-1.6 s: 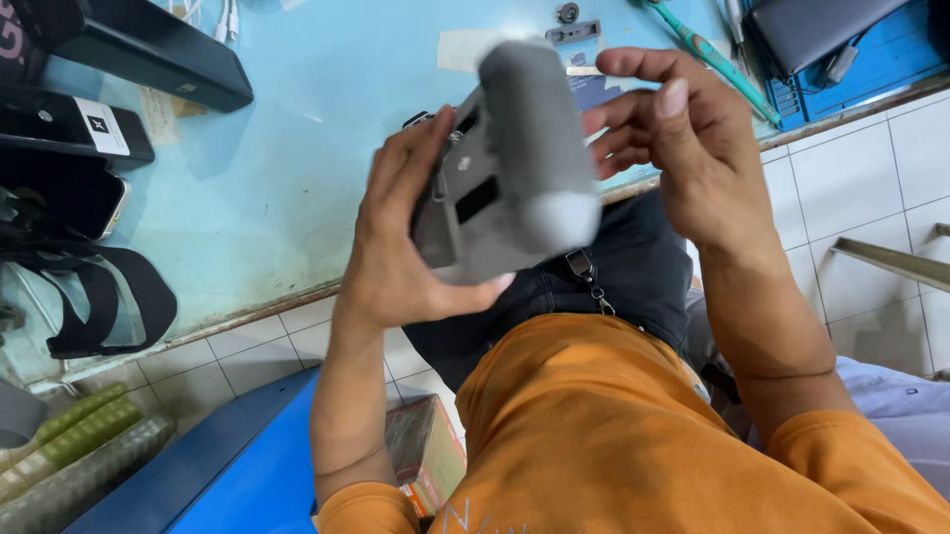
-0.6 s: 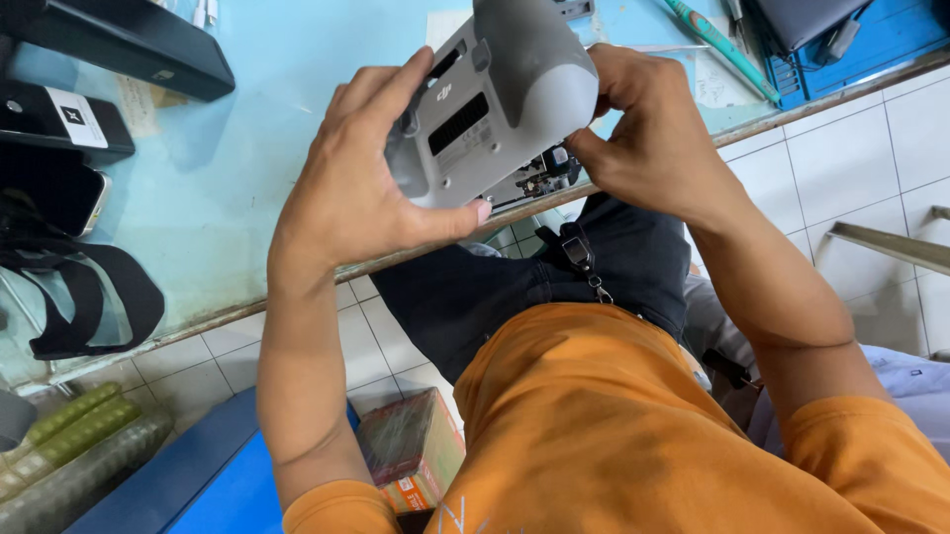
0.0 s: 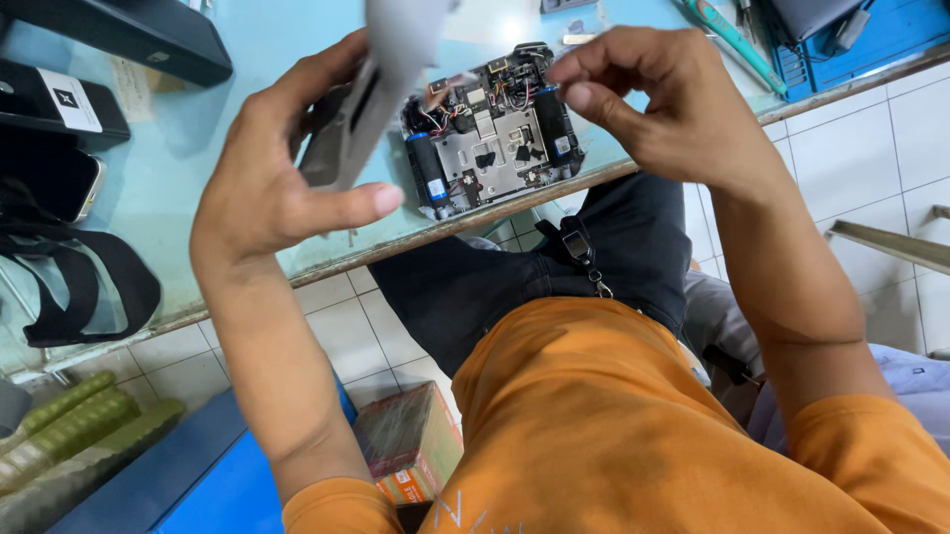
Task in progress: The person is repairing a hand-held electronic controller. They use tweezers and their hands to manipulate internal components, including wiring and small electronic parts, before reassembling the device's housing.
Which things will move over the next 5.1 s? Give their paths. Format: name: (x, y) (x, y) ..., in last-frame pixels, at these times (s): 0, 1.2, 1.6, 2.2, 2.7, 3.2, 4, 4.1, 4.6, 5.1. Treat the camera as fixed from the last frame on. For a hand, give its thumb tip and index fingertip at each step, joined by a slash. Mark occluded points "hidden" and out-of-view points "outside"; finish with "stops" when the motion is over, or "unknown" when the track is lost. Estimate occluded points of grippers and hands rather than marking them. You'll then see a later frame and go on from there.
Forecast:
gray controller back cover: (371, 82) (359, 95) (328, 118) (337, 120) (406, 34) (360, 87) stops
metal tweezers: (582, 39) (582, 39) (582, 39) (582, 39) (582, 39) (582, 39) (624, 48) (638, 40) (522, 160) (518, 165)
left hand: (382, 207)/(359, 54) (397, 206)/(352, 56) (378, 238)/(359, 146) (387, 234)/(359, 134) (398, 89)/(340, 24) unknown
right hand: (568, 91)/(560, 77) (570, 171)/(567, 161) (569, 169)/(565, 152) (543, 184)/(542, 172) (546, 177)/(547, 167) (544, 173)/(546, 166) (674, 52)/(676, 40) (664, 57)/(674, 45) (501, 179)/(501, 168) (496, 183)/(499, 171)

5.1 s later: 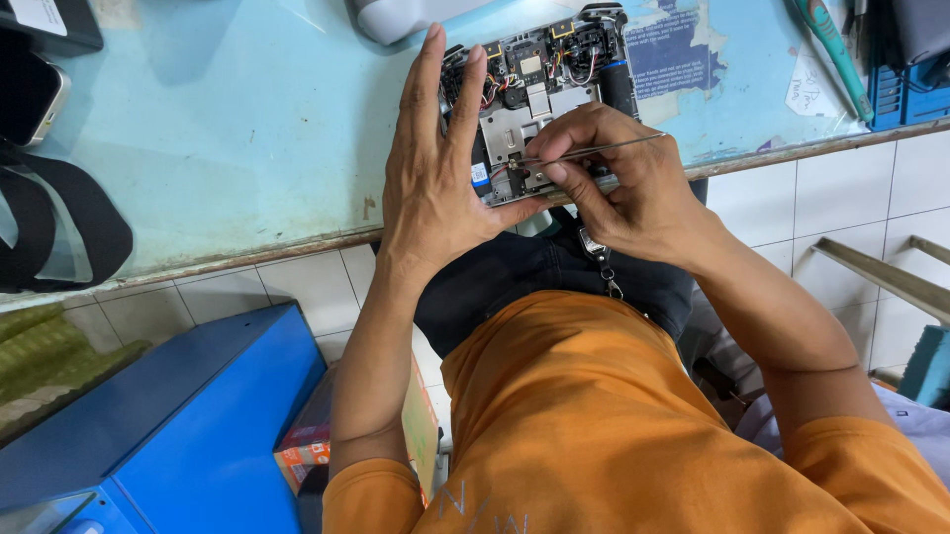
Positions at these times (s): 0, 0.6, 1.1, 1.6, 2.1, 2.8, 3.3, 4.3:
metal tweezers: (591, 150) (579, 165) (586, 161) (584, 153) (685, 130) (681, 167) (671, 178) (714, 162)
left hand: (547, 210)/(471, 48) (551, 206)/(462, 49) (554, 200)/(456, 56) (550, 200)/(458, 53) (548, 209)/(472, 52) (543, 208)/(495, 60) (545, 209)/(524, 77) (546, 211)/(526, 78)
right hand: (547, 162)/(555, 150) (547, 168)/(547, 160) (535, 169)/(545, 157) (530, 164)/(545, 148) (629, 138)/(638, 133) (619, 166)/(633, 155) (616, 170)/(630, 155) (658, 149)/(668, 148)

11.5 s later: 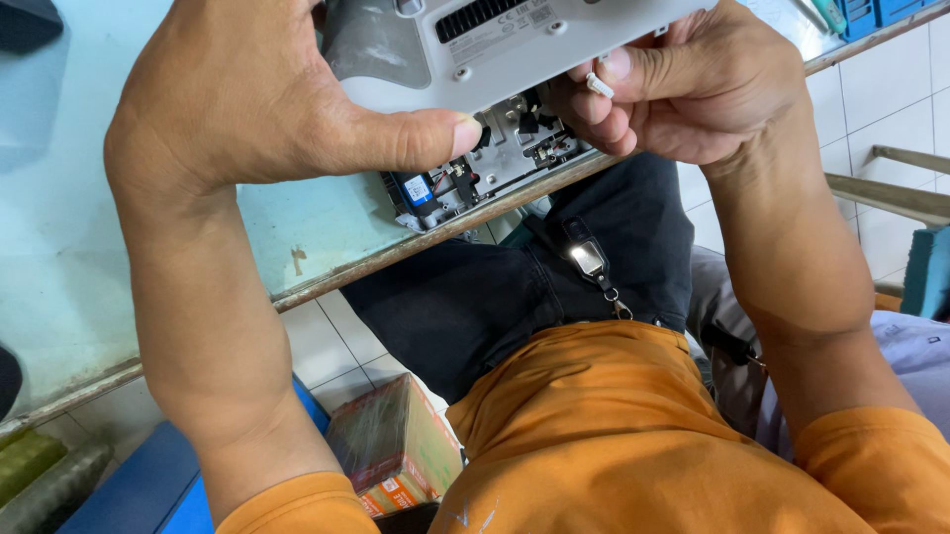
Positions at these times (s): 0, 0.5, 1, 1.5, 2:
gray controller back cover: hidden (500, 45) (488, 40) (477, 36) (476, 37)
right hand: (609, 71)/(600, 86) (617, 80)/(599, 79) (579, 90)/(577, 58) (582, 86)/(571, 95) (593, 87)/(577, 58)

